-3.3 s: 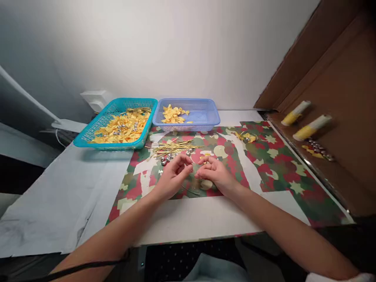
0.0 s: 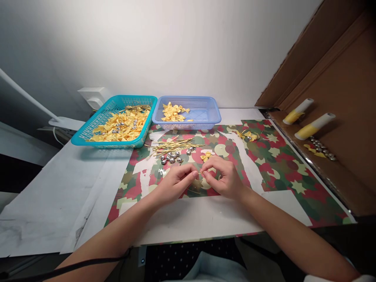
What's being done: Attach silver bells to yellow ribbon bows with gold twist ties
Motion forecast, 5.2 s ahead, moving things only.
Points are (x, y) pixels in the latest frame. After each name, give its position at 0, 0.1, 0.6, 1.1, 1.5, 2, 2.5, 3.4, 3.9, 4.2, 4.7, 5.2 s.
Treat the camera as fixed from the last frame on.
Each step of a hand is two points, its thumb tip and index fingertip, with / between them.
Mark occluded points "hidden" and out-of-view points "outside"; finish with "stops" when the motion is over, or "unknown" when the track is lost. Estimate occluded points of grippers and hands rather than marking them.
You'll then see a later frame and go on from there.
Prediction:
gold twist tie: (198, 173) (198, 173) (198, 173) (198, 173) (198, 173) (198, 173) (198, 174) (197, 174) (198, 175) (198, 176) (198, 184) (195, 185)
left hand: (199, 172)/(194, 184) (199, 172)/(193, 184) (198, 171)/(194, 184) (198, 172)/(194, 184) (198, 172)/(193, 184) (197, 171)/(192, 183) (196, 172)/(190, 185) (194, 171)/(187, 183) (196, 172)/(190, 186) (198, 173)/(191, 186) (203, 179)/(209, 171) (202, 175)/(195, 185)
right hand: (206, 172)/(204, 177) (206, 171)/(205, 177) (208, 168)/(207, 174) (207, 172)/(202, 175) (208, 169)/(206, 176) (211, 168)/(206, 169) (206, 171)/(206, 177) (208, 168)/(208, 173) (205, 173)/(205, 178) (207, 173)/(207, 179) (204, 175)/(203, 181) (206, 174)/(206, 179)

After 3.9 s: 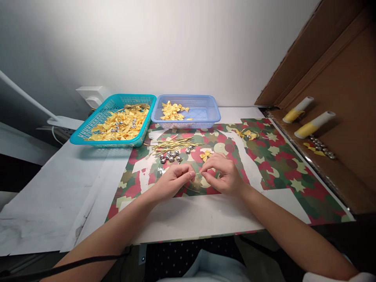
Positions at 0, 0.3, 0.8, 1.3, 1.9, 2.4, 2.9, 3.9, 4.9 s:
gold twist tie: (197, 174) (197, 175) (197, 183) (194, 184) (191, 182) (192, 183) (192, 180) (181, 180) (188, 183)
left hand: (195, 171)/(189, 184) (197, 172)/(190, 184) (202, 177)/(208, 169) (201, 174)/(194, 184) (200, 173)/(193, 185) (198, 172)/(194, 183) (198, 171)/(189, 182) (203, 208)/(212, 217) (211, 212)/(212, 217)
right hand: (204, 172)/(204, 177) (206, 172)/(206, 178) (203, 174)/(202, 180) (205, 173)/(205, 178) (200, 174)/(201, 177) (204, 171)/(203, 174) (200, 171)/(202, 176) (189, 193)/(189, 203) (203, 172)/(200, 170)

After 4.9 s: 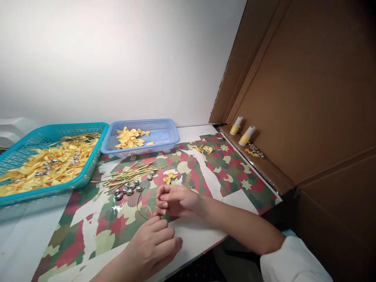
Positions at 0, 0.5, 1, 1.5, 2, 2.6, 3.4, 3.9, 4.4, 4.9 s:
gold twist tie: (147, 217) (140, 217) (137, 223) (142, 227) (155, 221) (173, 217) (157, 205) (158, 216) (166, 203) (156, 203)
left hand: (176, 242)/(179, 247) (173, 238)/(176, 239) (181, 246)/(178, 255) (183, 247)/(178, 253) (183, 249)/(179, 252) (181, 252)/(179, 258) (163, 195)/(166, 201) (162, 202)/(158, 214) (159, 202)/(160, 212) (160, 207)/(162, 214)
right hand: (160, 200)/(159, 199) (168, 190)/(170, 195) (153, 209)/(154, 219) (170, 178)/(172, 186) (174, 171)/(177, 176) (181, 163)/(181, 166) (157, 192)/(153, 197) (159, 195)/(158, 202) (198, 153)/(199, 154) (158, 199)/(159, 194)

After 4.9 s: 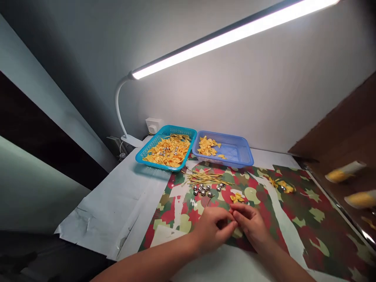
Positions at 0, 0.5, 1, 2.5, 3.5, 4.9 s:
gold twist tie: (229, 215) (237, 222) (246, 228) (253, 230) (248, 235) (247, 237)
yellow ribbon bow: (237, 199) (237, 199) (237, 199) (235, 199) (236, 210) (234, 213)
left hand: (235, 223)/(234, 230) (233, 232)/(234, 232) (236, 237)/(238, 242) (240, 203)/(232, 197) (236, 208)/(224, 200) (237, 219)/(233, 208)
right hand: (234, 213)/(230, 208) (242, 206)/(240, 199) (279, 185)/(278, 183) (257, 197)/(253, 199) (244, 210)/(241, 211) (240, 217)/(240, 222)

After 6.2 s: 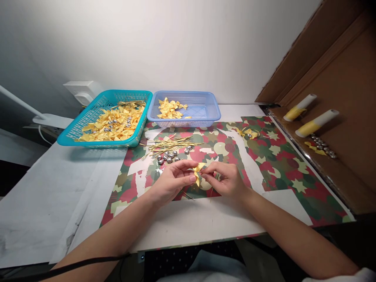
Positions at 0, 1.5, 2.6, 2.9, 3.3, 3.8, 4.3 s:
left hand: (198, 177)/(197, 167) (201, 181)/(200, 164) (201, 177)/(199, 167) (200, 173)/(198, 162) (203, 179)/(203, 166) (202, 178)/(202, 165) (204, 180)/(206, 168)
right hand: (205, 175)/(204, 179) (202, 175)/(203, 180) (200, 173)/(199, 178) (207, 165)/(204, 162) (200, 172)/(200, 176) (200, 172)/(198, 173) (201, 172)/(201, 178)

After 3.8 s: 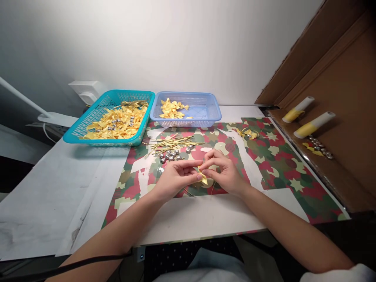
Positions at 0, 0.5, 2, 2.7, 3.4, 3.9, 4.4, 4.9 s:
gold twist tie: (210, 188) (207, 189) (209, 168) (203, 166) (204, 166) (204, 166) (199, 168) (199, 170)
silver bell: hidden hidden (179, 159) (185, 161) (196, 159) (199, 160) (201, 166) (203, 168)
left hand: (204, 176)/(204, 163) (206, 177)/(207, 166) (174, 164)/(177, 167) (188, 165)/(186, 160) (196, 160)/(198, 158) (203, 168)/(198, 159) (199, 166)/(201, 164) (200, 169)/(202, 169)
right hand: (201, 169)/(199, 171) (203, 169)/(202, 175) (235, 145)/(233, 147) (204, 161)/(204, 165) (210, 162)/(207, 168) (207, 162)/(205, 168) (200, 164)/(198, 170) (199, 167)/(199, 172)

